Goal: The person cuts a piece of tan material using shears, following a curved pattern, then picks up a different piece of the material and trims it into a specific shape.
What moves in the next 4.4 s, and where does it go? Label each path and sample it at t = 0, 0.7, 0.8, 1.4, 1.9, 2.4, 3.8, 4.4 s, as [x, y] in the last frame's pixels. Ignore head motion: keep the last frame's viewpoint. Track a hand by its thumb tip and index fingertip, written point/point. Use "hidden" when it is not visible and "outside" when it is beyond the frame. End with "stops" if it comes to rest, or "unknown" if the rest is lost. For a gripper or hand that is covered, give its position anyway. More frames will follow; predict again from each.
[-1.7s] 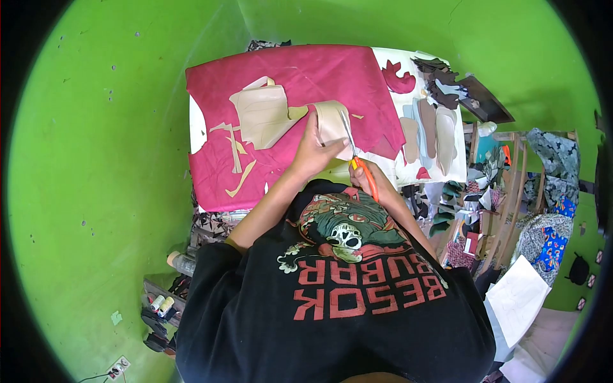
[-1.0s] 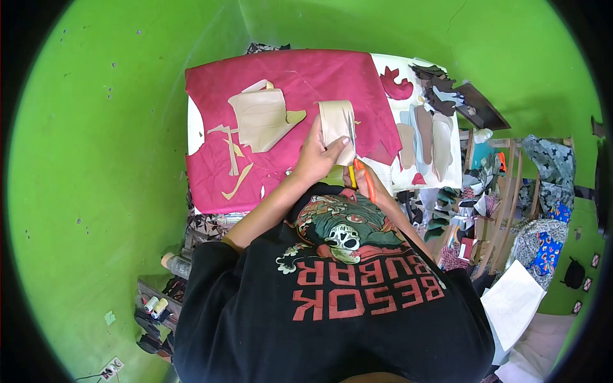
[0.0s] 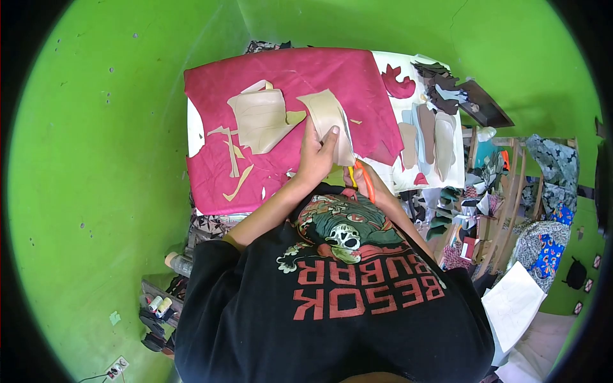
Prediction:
orange-handled shears: [354, 159] [355, 158] [356, 158] [354, 156] [355, 158] [354, 162] [370, 170] [370, 155]
small tan leather piece: [329, 121] [333, 123] [335, 124] [331, 123] [332, 124] [328, 123] [353, 135] [349, 122]
left hand: [336, 127]/[330, 112] [341, 130]/[331, 111] [340, 131]/[331, 113] [340, 131]/[328, 112] [342, 134]/[329, 113] [336, 133]/[325, 111] [362, 147]/[354, 119] [360, 137]/[349, 106]
right hand: [356, 168]/[347, 176] [357, 167]/[346, 175] [357, 166]/[346, 173] [359, 167]/[345, 175] [364, 169]/[341, 177] [352, 166]/[344, 180] [371, 181]/[358, 190] [372, 166]/[360, 172]

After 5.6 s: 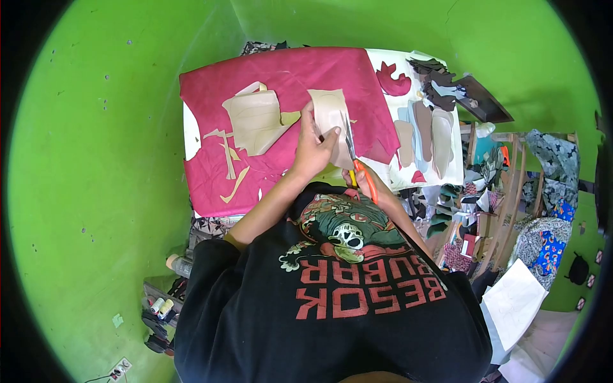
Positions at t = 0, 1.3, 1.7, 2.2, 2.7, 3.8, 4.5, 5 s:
small tan leather piece: [331, 123] [338, 125] [339, 124] [336, 124] [333, 124] [323, 113] [342, 125] [335, 125]
left hand: [339, 129]/[319, 99] [349, 136]/[330, 108] [348, 138]/[333, 106] [349, 136]/[336, 110] [342, 128]/[331, 110] [333, 123]/[321, 105] [351, 137]/[342, 113] [347, 134]/[334, 110]
right hand: [356, 173]/[347, 178] [360, 166]/[352, 175] [360, 167]/[354, 174] [360, 162]/[352, 171] [354, 165]/[352, 171] [356, 170]/[352, 175] [362, 159]/[353, 170] [360, 162]/[356, 173]

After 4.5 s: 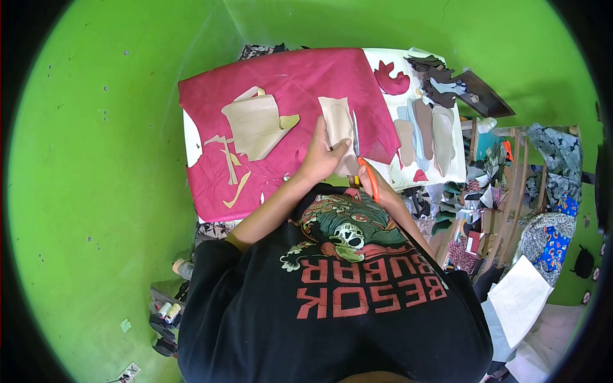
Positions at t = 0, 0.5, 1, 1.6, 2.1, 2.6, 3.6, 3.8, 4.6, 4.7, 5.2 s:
orange-handled shears: [358, 156] [356, 158] [355, 169] [364, 153] [369, 150] [361, 151] [362, 140] stops
small tan leather piece: [339, 129] [333, 129] [331, 139] [340, 126] [338, 123] [326, 126] [330, 117] [326, 114] [337, 116] [337, 116] [343, 119]
left hand: [349, 140]/[339, 117] [345, 138]/[331, 114] [341, 145]/[330, 124] [352, 128]/[334, 108] [350, 126]/[334, 112] [337, 127]/[320, 114] [342, 115]/[328, 106] [335, 111]/[320, 103] [345, 121]/[329, 104] [344, 119]/[329, 103] [352, 121]/[336, 106]
right hand: [360, 162]/[353, 172] [357, 166]/[355, 176] [359, 180]/[352, 186] [367, 164]/[365, 172] [370, 162]/[371, 168] [365, 163]/[368, 170] [370, 148]/[362, 161] [371, 148]/[364, 161] [369, 154]/[366, 159] [370, 153]/[365, 161] [366, 151]/[362, 155]

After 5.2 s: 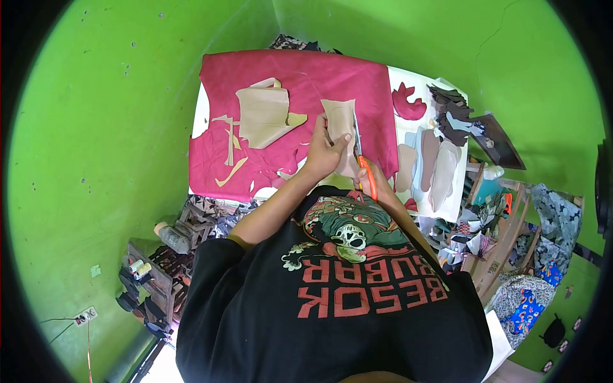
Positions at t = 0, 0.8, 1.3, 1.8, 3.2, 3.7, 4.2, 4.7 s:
left hand: [350, 135]/[339, 116] [345, 128]/[342, 121] [340, 125]/[340, 122] [342, 129]/[341, 129] [343, 127]/[343, 125] [345, 131]/[346, 129] [348, 132]/[347, 133] [350, 135]/[350, 135]

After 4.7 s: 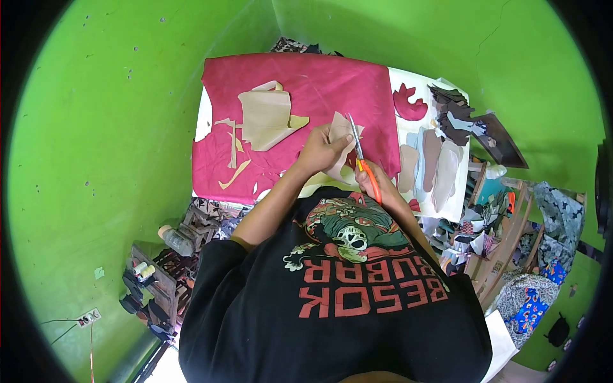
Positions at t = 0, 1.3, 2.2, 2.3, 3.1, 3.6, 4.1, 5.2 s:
orange-handled shears: [360, 159] [362, 156] [361, 154] [360, 155] [360, 158] [363, 157] [370, 150] [385, 145]
left hand: [351, 136]/[351, 136] [350, 137]/[355, 138] [345, 124]/[350, 137] [345, 124]/[349, 136] [348, 130]/[349, 144] [353, 132]/[351, 148] [355, 138]/[356, 152] [349, 138]/[351, 133]
right hand: [354, 171]/[360, 176] [375, 164]/[353, 173] [371, 162]/[356, 175] [370, 162]/[356, 177] [364, 168]/[360, 178] [364, 167]/[362, 180] [368, 156]/[366, 173] [380, 151]/[374, 160]

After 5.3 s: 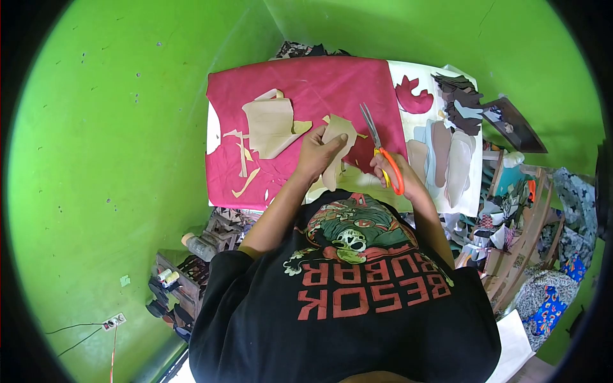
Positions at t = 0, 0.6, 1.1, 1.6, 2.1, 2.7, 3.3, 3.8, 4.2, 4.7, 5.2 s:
orange-handled shears: [379, 149] [386, 132] [391, 114] [392, 103] [386, 112] [372, 116] [338, 156] [345, 146] [352, 133] [336, 144] [316, 153]
small tan leather piece: [338, 143] [344, 141] [345, 144] [355, 107] [350, 119] [326, 129] [291, 121] [287, 125] [319, 141] [313, 163] [293, 143]
left hand: [344, 137]/[344, 132] [348, 145]/[347, 131] [349, 148]/[348, 135] [351, 150]/[348, 153] [329, 124]/[343, 120] [305, 126]/[332, 104] [307, 115]/[295, 108] [276, 130]/[285, 110] [315, 144]/[315, 115] [277, 142]/[306, 131] [296, 149]/[304, 147]
right hand: [376, 154]/[374, 165] [368, 147]/[375, 149] [371, 132]/[376, 129] [364, 116]/[372, 116] [362, 126]/[369, 123] [346, 134]/[356, 130] [330, 165]/[339, 172] [328, 162]/[339, 167] [329, 157]/[341, 152] [333, 167]/[339, 160] [305, 168]/[316, 172]

